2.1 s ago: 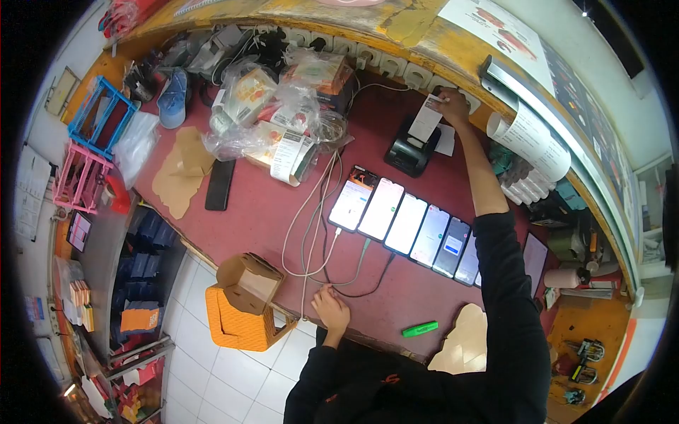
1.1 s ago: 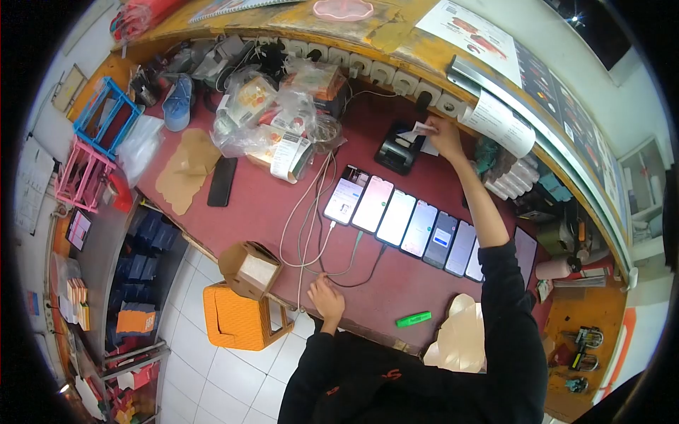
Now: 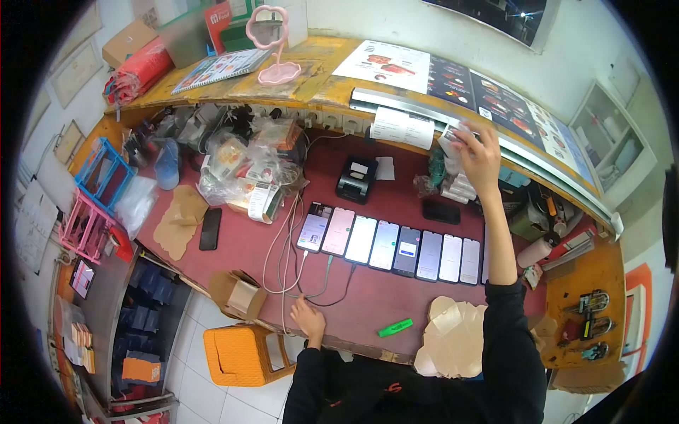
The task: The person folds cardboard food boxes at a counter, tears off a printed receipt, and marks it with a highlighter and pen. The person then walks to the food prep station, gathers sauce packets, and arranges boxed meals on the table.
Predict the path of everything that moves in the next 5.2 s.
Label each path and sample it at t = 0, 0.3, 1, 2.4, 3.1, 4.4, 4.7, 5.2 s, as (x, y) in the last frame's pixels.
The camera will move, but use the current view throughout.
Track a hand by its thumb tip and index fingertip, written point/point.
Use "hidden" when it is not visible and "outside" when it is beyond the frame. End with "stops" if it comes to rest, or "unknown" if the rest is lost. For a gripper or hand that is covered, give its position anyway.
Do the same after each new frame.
white printed receipt: hidden hidden hidden (360, 159) (371, 265) (354, 304) stops
green highlighter: (396, 328) (396, 328) (396, 328) (396, 328) (396, 328) (406, 307) (395, 304) (383, 279)
green highlighter cap: (384, 332) (384, 332) (384, 332) (384, 332) (384, 332) (396, 308) (391, 305) (383, 274)
left hand: (310, 305)/(303, 293) (312, 304)/(308, 297) (310, 305)/(303, 297) (313, 306)/(310, 301) (320, 301)/(309, 296) (361, 316)/(350, 303) stops
right hand: (461, 137)/(460, 128) (454, 139)/(453, 128) (352, 209)/(343, 204) (358, 148)/(363, 147) (367, 260)/(367, 258) (408, 308)/(408, 301) (393, 303)/(391, 297) (380, 283)/(381, 274)

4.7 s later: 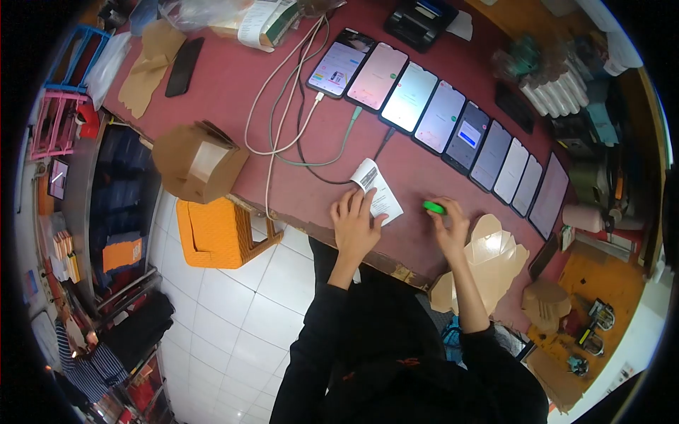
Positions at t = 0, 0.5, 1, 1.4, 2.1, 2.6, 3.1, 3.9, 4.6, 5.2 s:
white printed receipt: (379, 192) (378, 190) (377, 190) (372, 187) (371, 187) (370, 186) (372, 186) (376, 189) (364, 198) (351, 208)
green highlighter: (436, 208) (430, 166) (418, 163) (408, 200) (406, 201) (400, 203) (408, 208) (437, 197) (446, 175) (424, 222)
green highlighter cap: (429, 206) (430, 157) (412, 156) (422, 170) (422, 170) (422, 170) (422, 170) (422, 170) (430, 184) (429, 198)
left hand: (386, 211)/(373, 188) (386, 211)/(371, 188) (385, 210)/(370, 187) (383, 211)/(368, 187) (386, 210)/(369, 185) (381, 211)/(369, 185) (383, 215)/(368, 186) (384, 215)/(369, 186) (421, 190)/(418, 172) (355, 235)/(351, 213)
right hand: (434, 207)/(436, 197) (426, 171)/(430, 157) (416, 166)/(419, 147) (394, 197)/(398, 188) (398, 194)/(408, 180) (390, 201)/(392, 193) (397, 205)/(400, 197) (426, 191)/(432, 184) (439, 172)/(443, 155) (438, 207)/(425, 185)

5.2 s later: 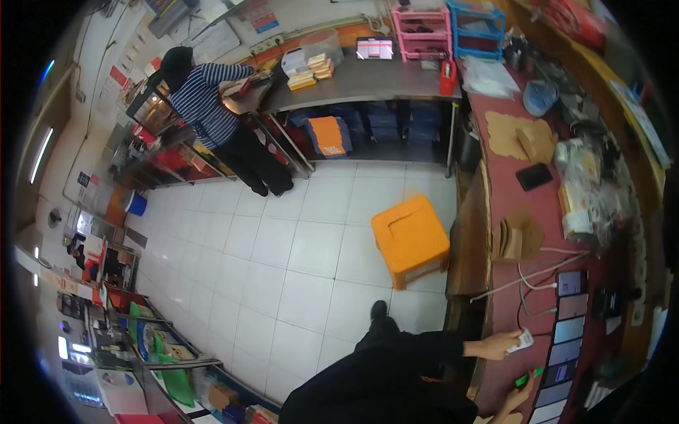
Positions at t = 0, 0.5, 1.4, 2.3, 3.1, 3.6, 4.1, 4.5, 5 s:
white printed receipt: (520, 340) (338, 207) (281, 103) (279, 47) (275, 47) (267, 63) (242, 87) (234, 95) (228, 104)
green highlighter cap: (538, 372) (485, 358) hidden hidden hidden hidden hidden hidden hidden
green sauce packet: hidden hidden hidden hidden hidden (312, 40) (288, 39) (229, 78) (227, 89)
green sauce packet: hidden hidden hidden hidden hidden (310, 37) (286, 38) (230, 76) (224, 84)
left hand: (504, 351)/(516, 342) (336, 212)/(337, 199) (284, 105)/(280, 96) (270, 47)/(276, 48) (267, 47)/(272, 52) (259, 65)/(265, 67) (235, 88)/(240, 90) (229, 96)/(232, 98) (222, 106)/(226, 109)
right hand: (521, 385)/(532, 369) (424, 238)/(422, 224) (327, 100)/(319, 96) (317, 35)/(313, 34) (324, 41)/(325, 40) (308, 34)/(310, 34) (282, 34)/(284, 33) (231, 74)/(230, 74) (224, 85)/(222, 84)

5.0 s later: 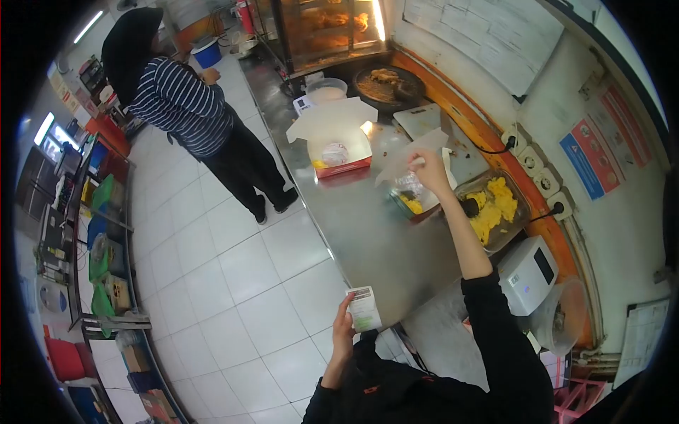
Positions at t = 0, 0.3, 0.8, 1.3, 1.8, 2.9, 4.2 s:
white printed receipt: (363, 308) (355, 312) (399, 320) (526, 395) outside outside outside
green sauce packet: (414, 165) (334, 148) hidden hidden hidden hidden hidden
left hand: (347, 309)/(352, 291) (340, 315)/(343, 296) (390, 327)/(387, 302) (522, 399)/(537, 384) outside outside outside
right hand: (413, 165)/(411, 158) (341, 134)/(329, 133) (404, 232)/(400, 214) (559, 405)/(563, 401) outside unknown

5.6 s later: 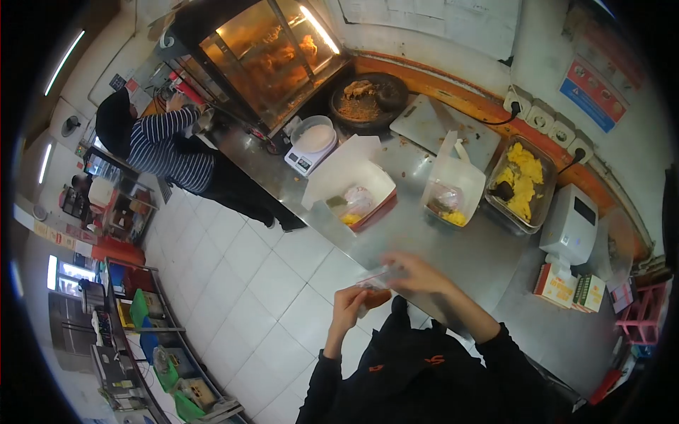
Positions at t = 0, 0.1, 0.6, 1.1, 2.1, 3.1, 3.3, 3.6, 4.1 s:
white printed receipt: hidden hidden (320, 293) (394, 305) (602, 357) (595, 360) (588, 366) (584, 360) (586, 356)
red sauce packet: (375, 291) (371, 284) (338, 213) (353, 228) hidden hidden hidden hidden hidden
left hand: (362, 289)/(367, 288) (363, 281)/(366, 278) (319, 286)/(322, 282) (396, 309)/(400, 296) (593, 371)/(611, 342) (593, 362)/(601, 349) (586, 368)/(594, 355) (582, 362)/(590, 350) (582, 363)/(587, 352)
right hand: (391, 273)/(388, 257) (377, 273)/(374, 263) (343, 202)/(348, 188) (398, 263)/(396, 240) (578, 383)/(580, 377) (620, 380)/(622, 374) (618, 374)/(622, 370) (618, 374)/(620, 371) (623, 373)/(627, 370)

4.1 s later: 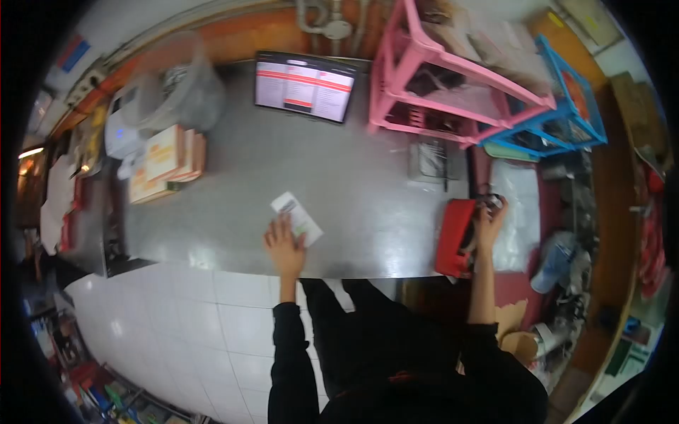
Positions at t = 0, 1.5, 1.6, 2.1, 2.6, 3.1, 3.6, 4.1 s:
white printed receipt: (298, 218) (221, 225) (223, 224) (223, 222) (226, 221) (304, 235) (417, 195) (398, 175)
black pen: (491, 207) (376, 226) (341, 216) (334, 213) (339, 215) (527, 216) hidden hidden
left hand: (303, 231)/(288, 213) (303, 235)/(289, 213) (305, 236)/(291, 212) (306, 239)/(291, 213) (307, 239)/(292, 212) (313, 237)/(299, 210) (390, 207)/(388, 179) (405, 196)/(399, 164)
right hand: (483, 202)/(495, 193) (351, 234)/(355, 229) (318, 224)/(321, 221) (309, 220)/(313, 219) (317, 226)/(320, 225) (512, 201)/(511, 203) (484, 213)/(490, 207) (480, 235)/(487, 222)

